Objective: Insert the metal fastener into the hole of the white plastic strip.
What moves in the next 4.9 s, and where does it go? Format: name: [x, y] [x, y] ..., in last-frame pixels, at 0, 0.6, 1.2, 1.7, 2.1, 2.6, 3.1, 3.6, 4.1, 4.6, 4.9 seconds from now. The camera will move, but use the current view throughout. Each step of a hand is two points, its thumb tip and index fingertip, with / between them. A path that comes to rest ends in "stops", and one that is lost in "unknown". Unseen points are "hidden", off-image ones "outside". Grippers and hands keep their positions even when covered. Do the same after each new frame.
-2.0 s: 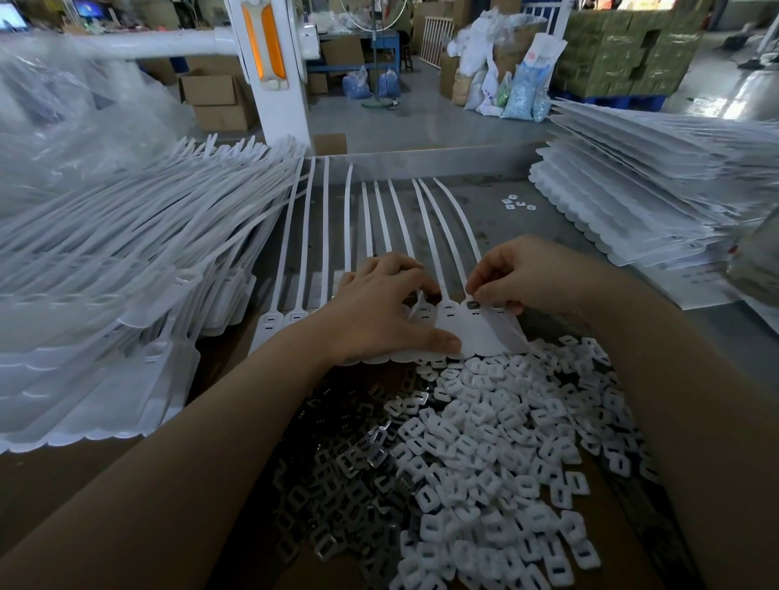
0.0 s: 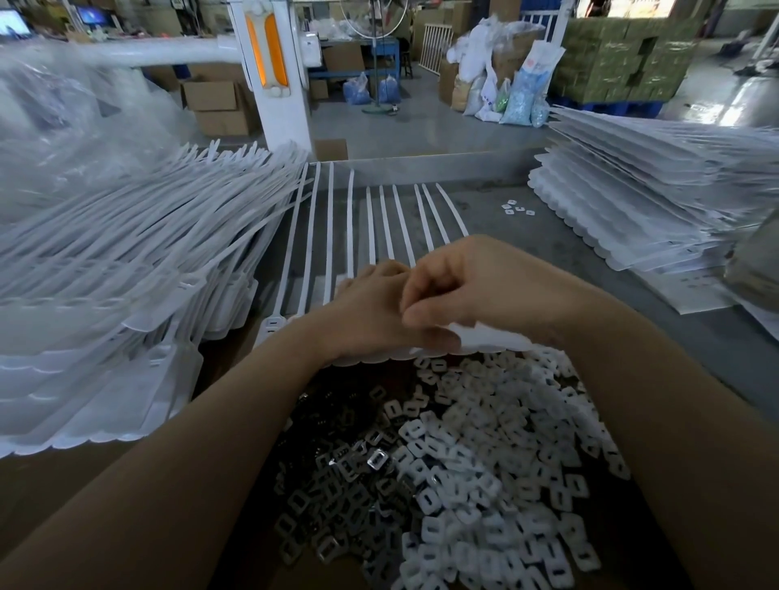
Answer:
white plastic seal strip: [382, 298] [389, 300] [389, 301] [387, 300] [363, 307] [356, 309] stops
small metal fastener: hidden [480, 306] [480, 306] [480, 306] [454, 312] [446, 318] stops
small metal fastener: hidden [462, 292] [489, 289] [498, 295] [483, 292] [468, 304] [465, 313] [469, 316] stops
left hand: [436, 338]/[422, 297] [472, 346]/[453, 292] [473, 346]/[453, 293] [469, 345]/[451, 294] [437, 352]/[423, 307] [425, 360]/[414, 307] [425, 367]/[411, 311] stops
right hand: [401, 320]/[402, 317] [454, 298]/[461, 291] [486, 293]/[487, 290] [503, 288]/[495, 294] [490, 287]/[483, 294] [471, 300]/[467, 304] [467, 309]/[462, 314] [467, 312]/[468, 312] [466, 311]/[471, 310] stops

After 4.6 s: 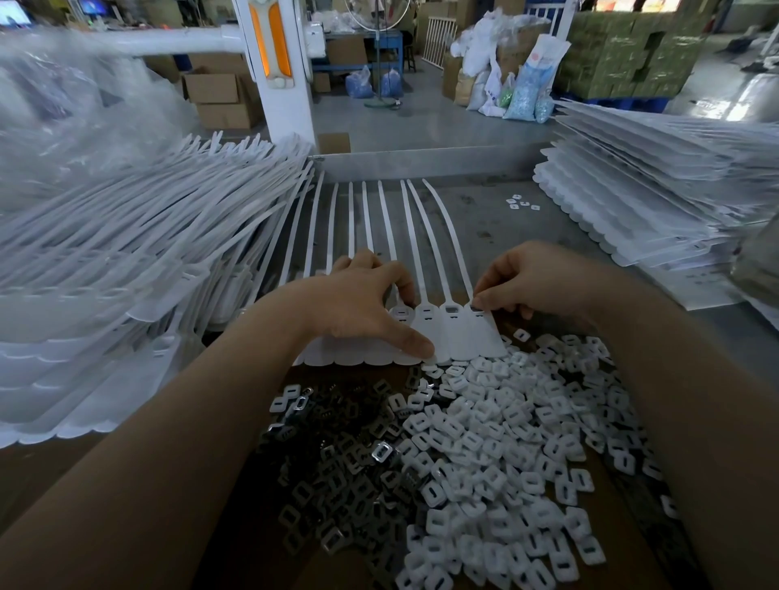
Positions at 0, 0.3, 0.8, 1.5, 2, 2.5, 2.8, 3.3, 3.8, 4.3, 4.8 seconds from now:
small white plastic cap: hidden hidden hidden hidden [420, 336] [437, 326] [422, 341] [414, 334] [443, 286] [452, 300] [451, 306]
left hand: [431, 355]/[419, 300] [431, 357]/[419, 302] [420, 348]/[417, 296] [394, 332]/[415, 289] [432, 356]/[414, 303] [432, 359]/[415, 305] [426, 363]/[415, 305] [427, 357]/[413, 303] [433, 343]/[416, 305] [439, 342]/[422, 288] [437, 340]/[447, 298]
right hand: [470, 303]/[477, 302] [466, 301]/[472, 303] [411, 390]/[401, 386] [388, 399]/[378, 390] [417, 343]/[417, 330] [433, 325]/[432, 321] [414, 348]/[421, 339] [414, 336]/[410, 330] [441, 285]/[440, 278] [446, 296]/[447, 301] [445, 301]/[447, 298]

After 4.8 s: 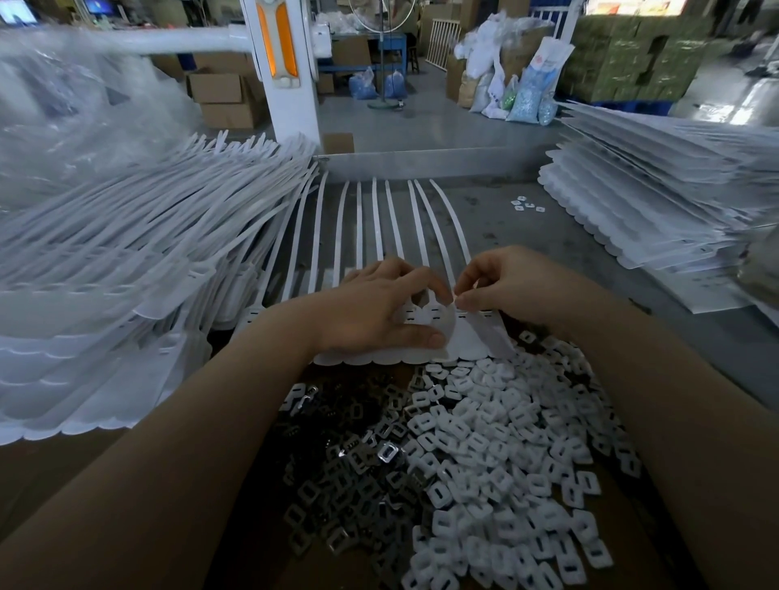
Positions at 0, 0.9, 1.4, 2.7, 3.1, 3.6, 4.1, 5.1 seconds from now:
small white plastic cap: hidden hidden hidden [436, 289] [437, 292] [459, 279] [487, 306] [486, 310]
left hand: [443, 339]/[453, 297] [455, 332]/[470, 299] [453, 328]/[471, 300] [428, 290]/[427, 277] [434, 298]/[426, 273] [458, 320]/[445, 301] [468, 345]/[460, 306] [465, 343]/[462, 306]
right hand: [451, 300]/[454, 297] [458, 292]/[455, 293] [460, 293]/[456, 295] [441, 286]/[440, 293] [439, 287]/[435, 288] [459, 282]/[459, 280] [489, 300]/[487, 303] [479, 309]/[482, 305]

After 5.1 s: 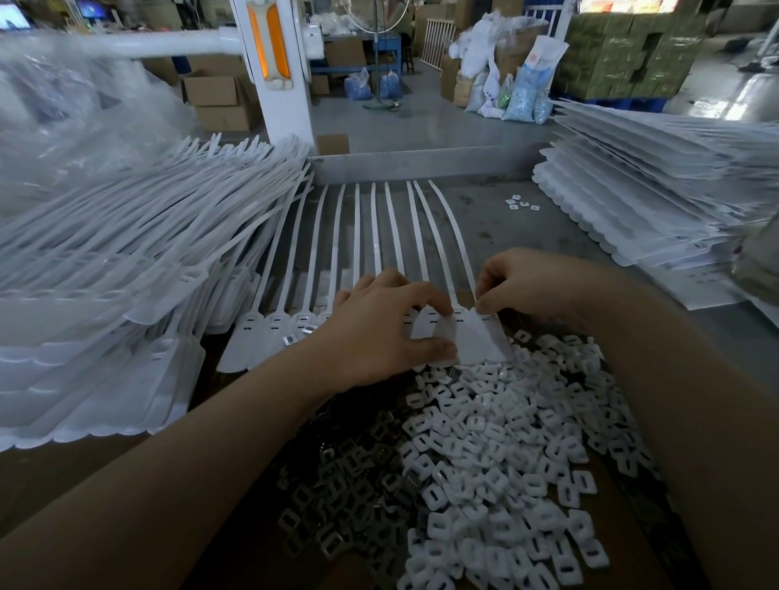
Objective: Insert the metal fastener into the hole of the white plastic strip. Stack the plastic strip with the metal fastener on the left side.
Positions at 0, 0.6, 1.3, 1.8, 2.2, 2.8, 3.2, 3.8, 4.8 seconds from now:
white plastic seal strip: [368, 304] [367, 304] [369, 305] [367, 304] [366, 304] [370, 305] [381, 266] [369, 258] [377, 262]
small white plastic cap: [459, 313] [459, 313] [459, 313] [459, 313] [459, 313] [461, 317] [471, 291] [449, 262] hidden
small white plastic cap: [481, 310] [483, 310] [483, 312] [483, 312] [483, 312] [488, 318] [498, 293] [474, 260] hidden
left hand: [460, 345]/[456, 307] [458, 344]/[455, 307] [317, 323]/[314, 323] [323, 352]/[339, 339] [350, 386]/[369, 298] [349, 399]/[350, 305] [368, 366]/[360, 272] [368, 328]/[354, 264] [362, 316]/[324, 265]
right hand: [474, 310]/[476, 306] [481, 308]/[479, 305] [471, 297]/[483, 301] [459, 301]/[479, 303] [458, 298]/[476, 298] [465, 276]/[481, 296] [477, 249]/[478, 264] [470, 263]/[468, 242] [423, 304]/[419, 277]

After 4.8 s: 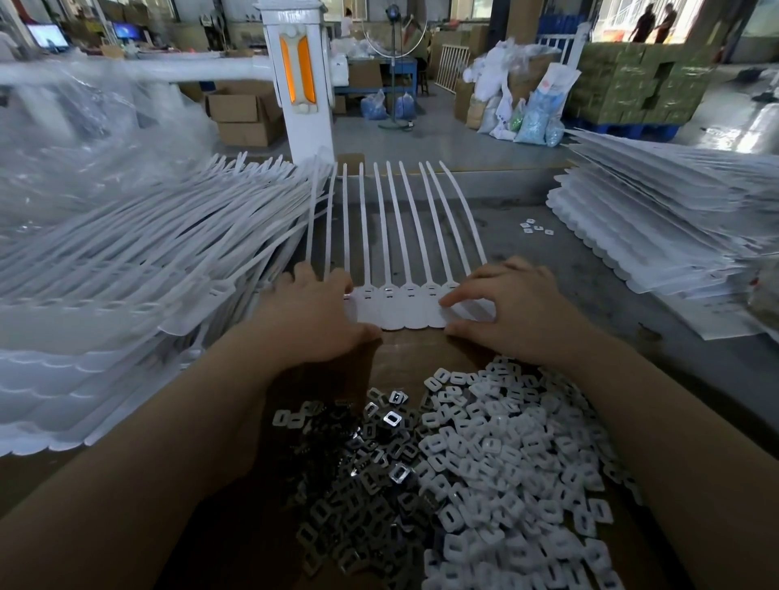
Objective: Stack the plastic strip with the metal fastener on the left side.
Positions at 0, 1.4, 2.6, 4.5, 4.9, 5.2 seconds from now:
white plastic seal strip: [397, 280] [405, 264] stops
left hand: [381, 332]/[344, 280] [234, 268]/[221, 232] [251, 258]/[239, 192] unknown
right hand: [442, 323]/[437, 296] [459, 299]/[450, 287] stops

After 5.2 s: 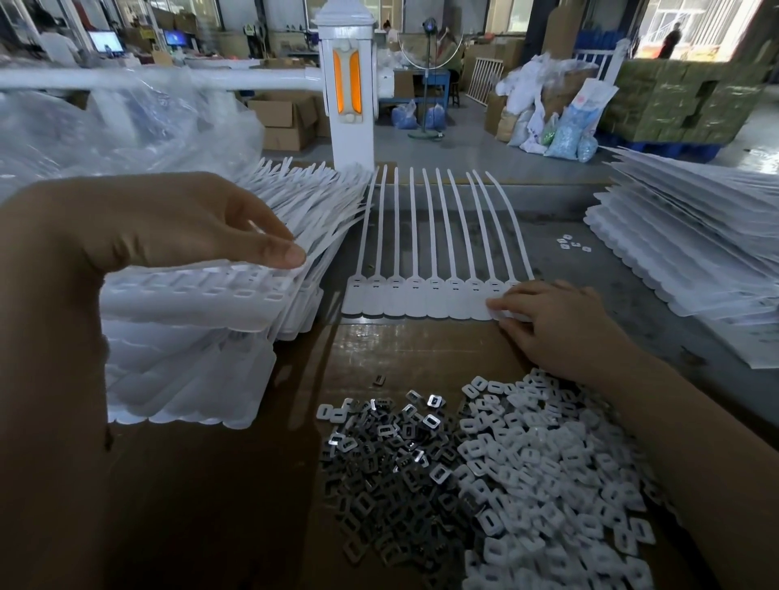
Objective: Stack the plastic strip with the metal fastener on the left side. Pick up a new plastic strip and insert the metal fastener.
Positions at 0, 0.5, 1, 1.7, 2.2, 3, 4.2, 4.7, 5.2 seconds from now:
white plastic seal strip: [192, 270] [185, 265] [183, 265] [266, 253] [339, 236] [415, 182] hidden [459, 297] [462, 306]
right hand: [499, 311]/[486, 301] [498, 312]/[486, 301] [498, 314]/[486, 302] [447, 308]/[423, 313] [464, 287]/[454, 280] [514, 257]/[511, 246] unknown

